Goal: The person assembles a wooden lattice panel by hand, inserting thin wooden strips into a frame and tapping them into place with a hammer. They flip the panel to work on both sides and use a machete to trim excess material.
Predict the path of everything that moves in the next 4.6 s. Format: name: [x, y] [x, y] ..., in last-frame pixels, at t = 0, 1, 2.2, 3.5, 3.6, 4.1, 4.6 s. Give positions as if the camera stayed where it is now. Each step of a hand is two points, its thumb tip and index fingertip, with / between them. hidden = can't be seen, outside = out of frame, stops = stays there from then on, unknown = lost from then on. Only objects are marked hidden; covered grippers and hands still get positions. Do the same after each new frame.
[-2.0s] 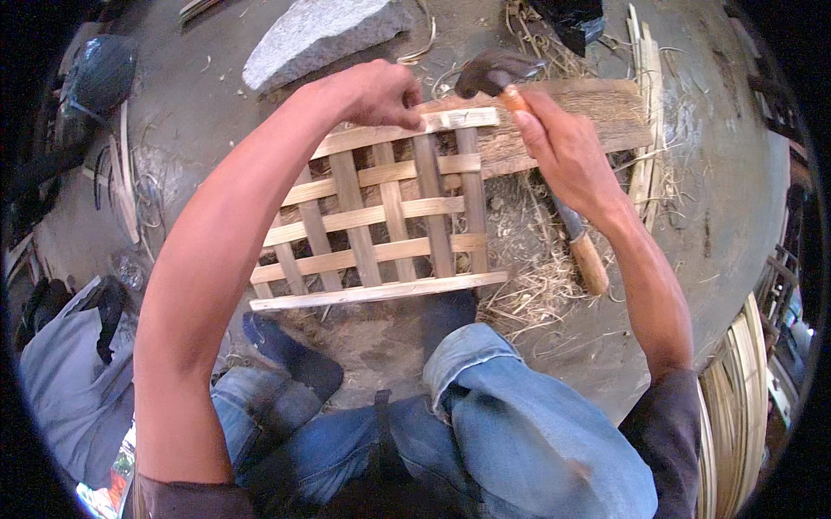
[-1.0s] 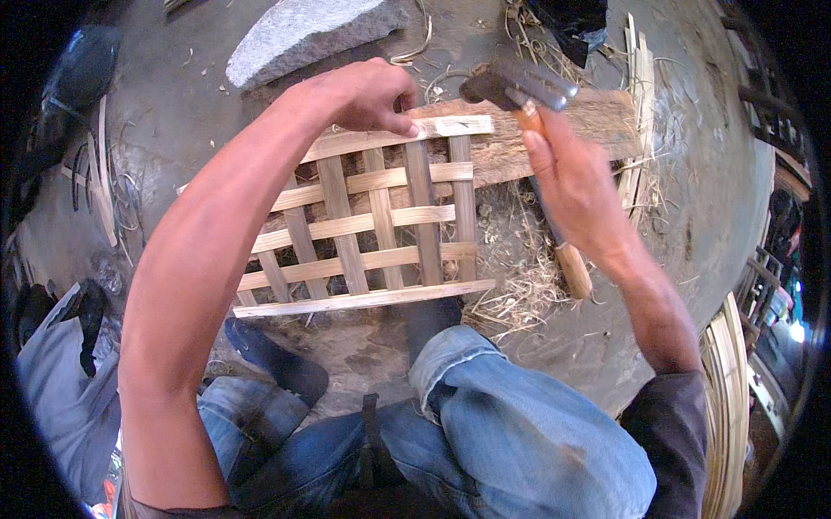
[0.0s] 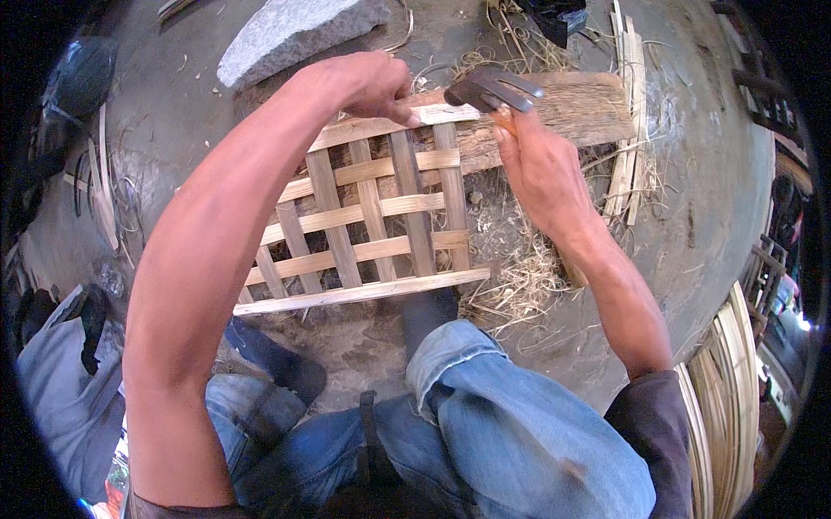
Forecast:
claw hammer with wooden handle: [497, 99] [495, 96] [492, 107] [414, 101] [391, 93] [367, 43] [416, 92]
woven wooden lattice panel: [355, 210] [355, 212] [354, 207] [335, 218] stops
left hand: [406, 124]/[381, 107] [409, 125]/[379, 105] [413, 122]/[383, 102] [335, 142]/[317, 127] stops
right hand: [498, 132]/[510, 126] [496, 120]/[512, 117] [495, 129]/[504, 123] [419, 132]/[442, 127] [401, 121]/[425, 116] [375, 102]/[399, 90] [414, 134]/[425, 111]

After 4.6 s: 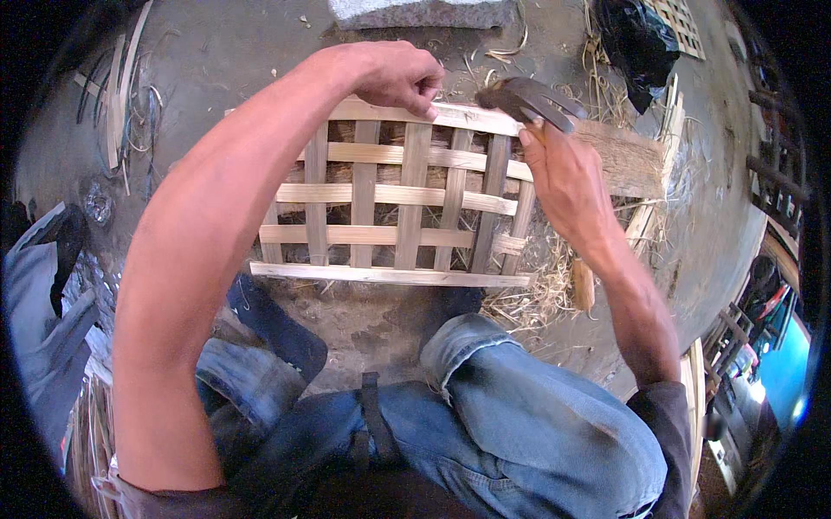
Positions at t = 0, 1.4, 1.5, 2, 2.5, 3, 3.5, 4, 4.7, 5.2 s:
claw hammer with wooden handle: [530, 108] [501, 118] [511, 123] [494, 117] [591, 131] [506, 122] [536, 132] [536, 113] [541, 119] [525, 137]
left hand: [428, 119]/[411, 99] [427, 117]/[412, 98] [432, 118]/[413, 98] [430, 112]/[413, 96] [432, 114]/[408, 95] [438, 110]/[415, 93] [458, 115]/[430, 98] stops
right hand: [517, 144]/[528, 126] [508, 145]/[518, 131] [508, 143]/[515, 134] [499, 137]/[509, 128] [578, 150]/[580, 142] [511, 152]/[522, 137] [536, 156]/[544, 140] [526, 141]/[536, 136] [530, 144]/[533, 130] [528, 150]/[531, 139]

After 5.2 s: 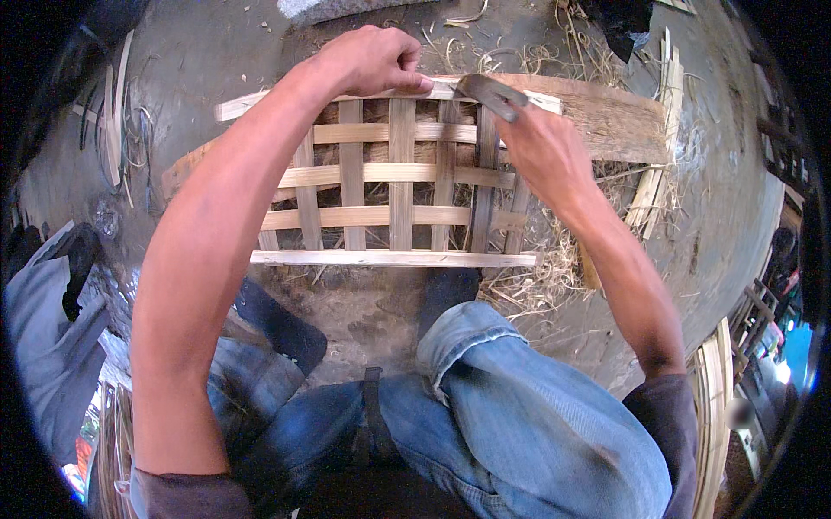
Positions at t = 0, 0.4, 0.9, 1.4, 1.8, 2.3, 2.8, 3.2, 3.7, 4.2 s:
claw hammer with wooden handle: [493, 97] [494, 91] [523, 99] [488, 88] [429, 74] [365, 58] [384, 78] [409, 57] [385, 80] [526, 78]
left hand: [424, 89]/[389, 78] [425, 90]/[389, 78] [429, 84]/[393, 72] [333, 94]/[322, 86] [337, 95]/[322, 87] [341, 95]/[325, 90] [346, 95]/[328, 89] [343, 96]/[324, 90] [340, 97]/[321, 92] [330, 98]/[317, 93]
right hand: [497, 110]/[503, 100] [490, 110]/[496, 99] [513, 120]/[517, 110] [482, 117]/[494, 100] [428, 104]/[440, 87] [377, 76]/[402, 65] [401, 92]/[415, 78] [398, 92]/[416, 82] [386, 102]/[395, 86] [501, 102]/[513, 88]

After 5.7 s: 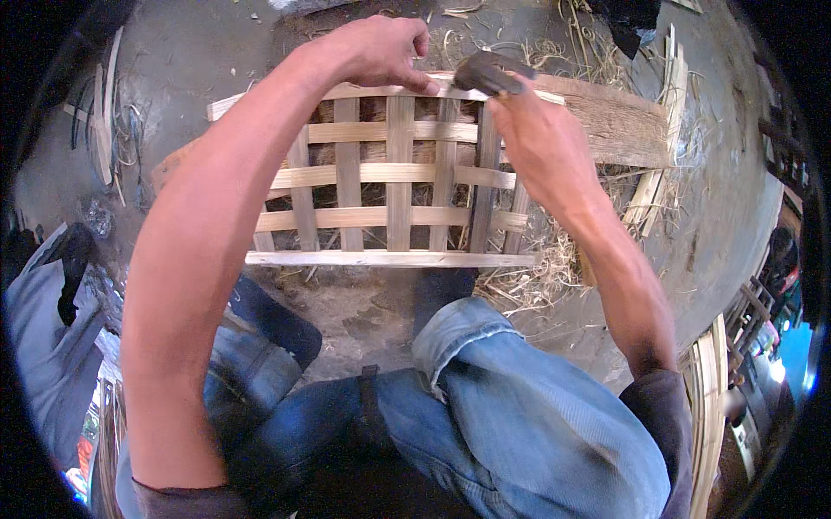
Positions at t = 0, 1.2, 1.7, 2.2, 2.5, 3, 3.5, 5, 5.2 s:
claw hammer with wooden handle: [493, 79] [441, 91] [392, 86] [408, 77] [420, 68] [414, 80] [436, 95] [297, 108] [297, 109]
left hand: [430, 91]/[414, 49] [347, 90]/[335, 75] [349, 90]/[335, 79] [351, 85]/[339, 72] [353, 87]/[342, 73] [358, 84]/[347, 71] [321, 47]/[314, 40] [243, 116]/[240, 117] [242, 116]/[236, 117]
right hand: [500, 103]/[514, 101] [429, 118]/[438, 109] [379, 108]/[404, 103] [394, 105]/[419, 100] [399, 93]/[417, 93] [400, 108]/[417, 107] [418, 120]/[431, 117] [289, 133]/[310, 116] [292, 139]/[311, 117]

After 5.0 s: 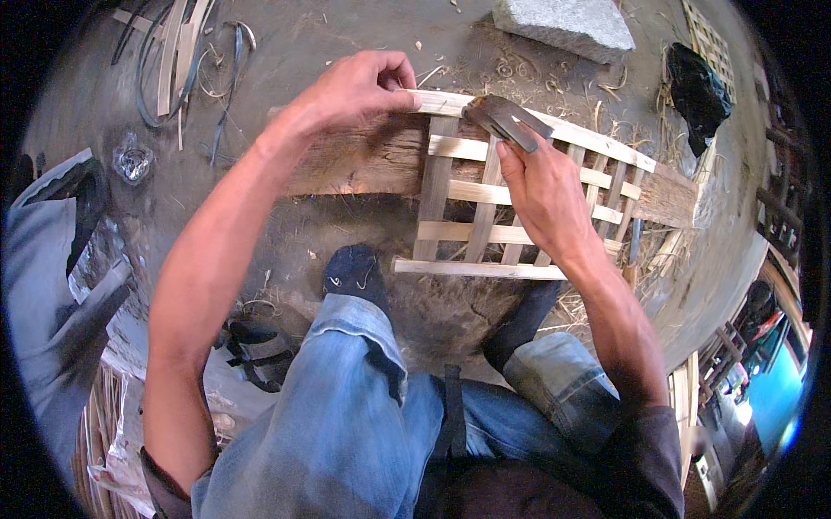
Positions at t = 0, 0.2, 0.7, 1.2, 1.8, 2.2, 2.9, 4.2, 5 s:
claw hammer with wooden handle: [508, 125] [505, 125] [493, 122] [486, 88] [478, 103] [494, 105] [482, 103] [471, 120] [477, 111]
left hand: [415, 99]/[399, 96] [411, 97]/[394, 95] [416, 109]/[396, 100] stops
right hand: [502, 146]/[509, 135] [497, 151]/[511, 137] [492, 147]/[502, 136] [485, 121]/[503, 120] [485, 127]/[506, 124] [491, 139]/[501, 120] [483, 132]/[499, 125] [474, 141]/[478, 125] [473, 139]/[488, 131]

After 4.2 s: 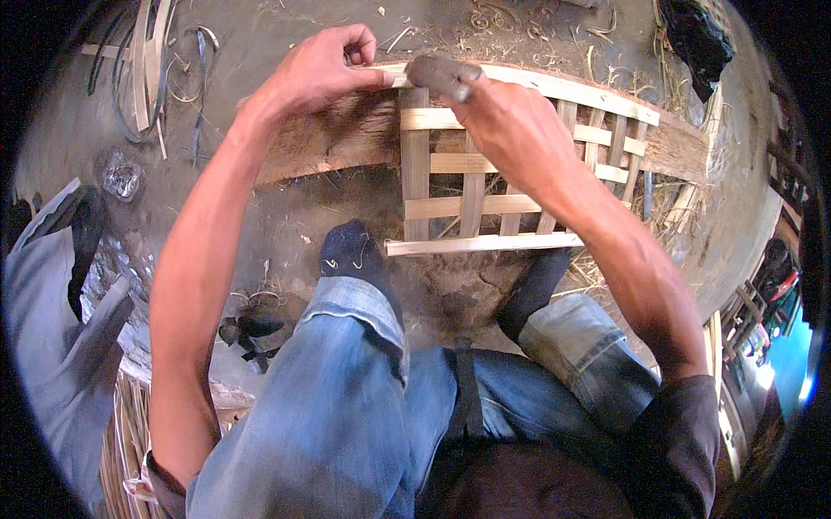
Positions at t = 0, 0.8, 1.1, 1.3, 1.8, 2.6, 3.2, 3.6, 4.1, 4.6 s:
claw hammer with wooden handle: [444, 79] [448, 68] [539, 100] [580, 106] [583, 107] [563, 95] [641, 126] [632, 137] [619, 122] [619, 126]
left hand: [382, 80]/[355, 70] [383, 81]/[357, 69] [378, 80]/[358, 67] [409, 66]/[391, 51] [495, 85]/[474, 61] [490, 86]/[469, 63] [492, 86]/[470, 58] [496, 86]/[482, 55] [558, 99]/[538, 64] [562, 100]/[537, 66]
right hand: [450, 100]/[453, 84] [447, 97]/[465, 88] [527, 117]/[537, 119] [575, 119]/[575, 119] [567, 119]/[575, 122] [558, 114]/[560, 113] [633, 143]/[631, 133] [630, 152]/[627, 143] [613, 132]/[613, 131] [613, 140]/[614, 139]

